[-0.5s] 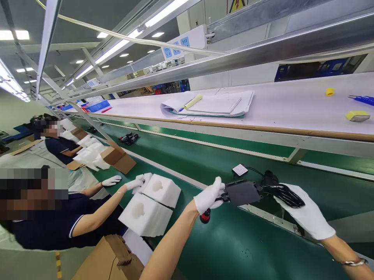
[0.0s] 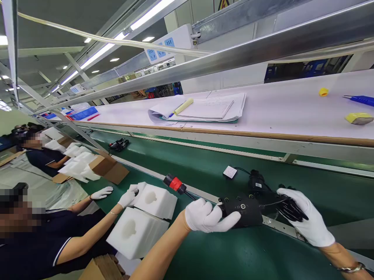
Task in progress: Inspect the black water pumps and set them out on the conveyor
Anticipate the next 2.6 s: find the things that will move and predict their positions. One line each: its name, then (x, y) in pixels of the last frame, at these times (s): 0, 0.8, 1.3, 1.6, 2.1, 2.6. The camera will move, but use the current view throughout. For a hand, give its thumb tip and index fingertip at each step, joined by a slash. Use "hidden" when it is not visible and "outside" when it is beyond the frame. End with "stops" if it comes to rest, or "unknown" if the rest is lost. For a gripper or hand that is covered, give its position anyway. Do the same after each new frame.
black water pump with adapter and coiled cable: (248, 210) (233, 195) (233, 171) (237, 173) stops
left hand: (217, 209)/(234, 213) (208, 197)/(215, 200) (215, 169)/(221, 166) unknown
right hand: (281, 205)/(276, 192) (267, 195)/(262, 183) (247, 181)/(251, 180) (313, 246)/(312, 249) outside outside

